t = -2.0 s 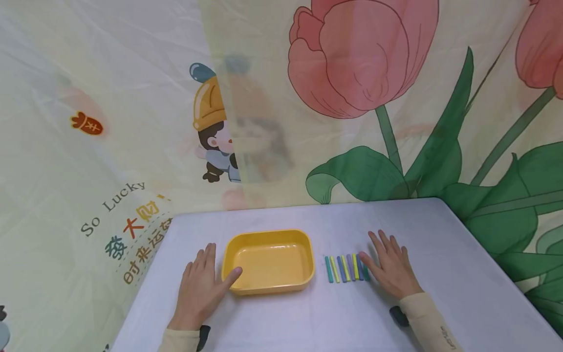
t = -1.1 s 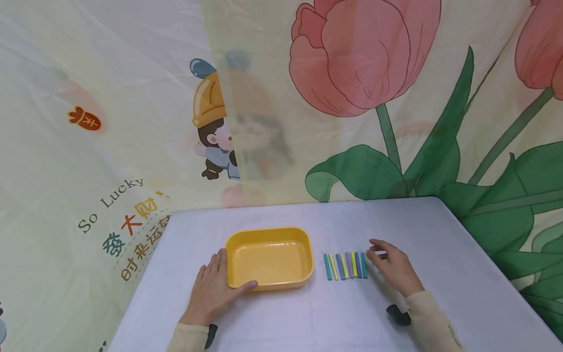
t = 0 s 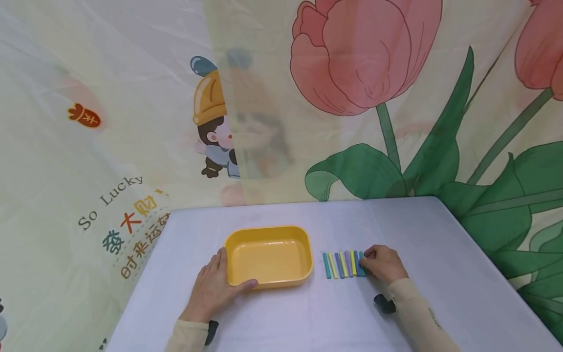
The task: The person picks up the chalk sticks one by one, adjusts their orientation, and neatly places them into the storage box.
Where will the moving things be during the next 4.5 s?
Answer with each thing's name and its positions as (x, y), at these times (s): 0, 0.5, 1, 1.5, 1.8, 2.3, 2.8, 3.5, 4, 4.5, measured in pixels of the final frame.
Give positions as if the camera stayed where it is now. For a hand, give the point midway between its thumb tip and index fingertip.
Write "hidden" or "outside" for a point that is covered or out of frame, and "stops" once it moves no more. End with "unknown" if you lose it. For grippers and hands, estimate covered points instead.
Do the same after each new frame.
teal chalk stick: (362, 264) (361, 261) (364, 261) (361, 257) (352, 255) (332, 256) (313, 252) (279, 244) (258, 250) (248, 261)
right hand: (363, 261) (363, 261) (363, 260) (361, 254) (351, 250) (331, 251) (311, 246) (277, 238) (255, 247) (245, 258)

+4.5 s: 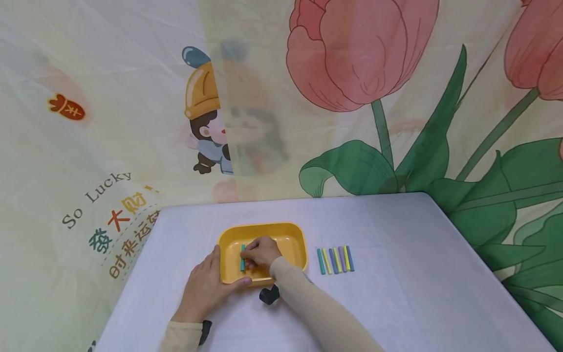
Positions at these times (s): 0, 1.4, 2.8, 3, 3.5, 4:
right hand: (239, 256) (240, 262) (265, 248) (270, 245) (289, 241) (319, 241)

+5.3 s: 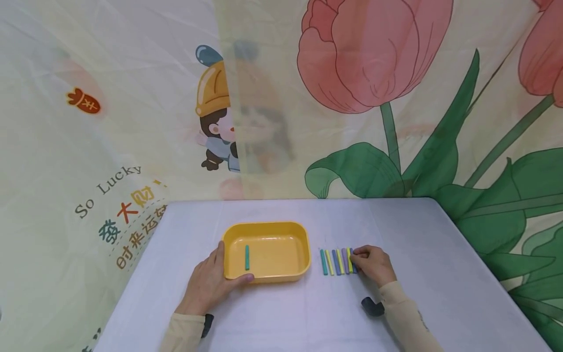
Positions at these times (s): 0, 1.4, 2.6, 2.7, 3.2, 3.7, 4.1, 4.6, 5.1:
blue chalk stick: (354, 261) (353, 259) (353, 257) (353, 257) (348, 254) (334, 250) (323, 249) (314, 246) (300, 241)
right hand: (352, 258) (354, 256) (352, 255) (352, 255) (347, 251) (332, 244) (320, 244) (311, 241) (297, 235)

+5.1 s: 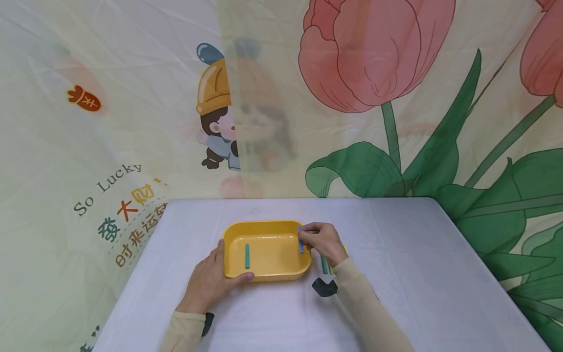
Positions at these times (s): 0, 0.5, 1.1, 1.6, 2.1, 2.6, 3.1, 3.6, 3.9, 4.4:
blue chalk stick: (301, 241) (278, 241) (265, 246) (257, 248) (252, 254) stops
right hand: (297, 234) (275, 235) (262, 240) (255, 242) (249, 250) (248, 251) (250, 252) (258, 251) (268, 246) (282, 243)

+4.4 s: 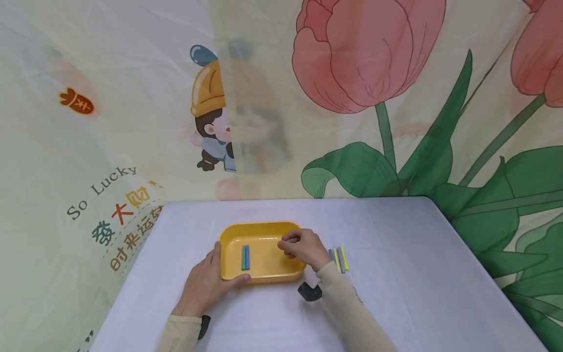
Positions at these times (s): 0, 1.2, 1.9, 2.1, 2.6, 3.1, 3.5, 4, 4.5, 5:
yellow chalk stick: (344, 258) (344, 258) (344, 258) (344, 258) (344, 257) (344, 257) (344, 255) (342, 253) (336, 250) (324, 248)
right hand: (278, 244) (335, 244) (343, 255) (344, 256) (344, 255) (343, 254) (343, 254) (342, 252) (336, 247) (323, 243)

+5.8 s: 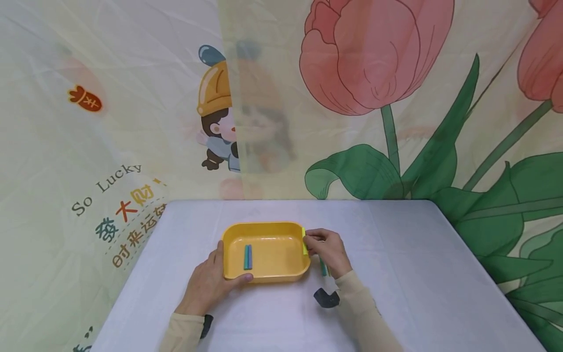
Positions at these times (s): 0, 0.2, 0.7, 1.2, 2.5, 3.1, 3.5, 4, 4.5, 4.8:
yellow chalk stick: (304, 242) (298, 239) (284, 237) (269, 239) (254, 256) stops
right hand: (303, 237) (297, 235) (282, 234) (267, 235) (251, 254) (254, 253) (259, 251) (270, 246) (285, 240) (293, 240)

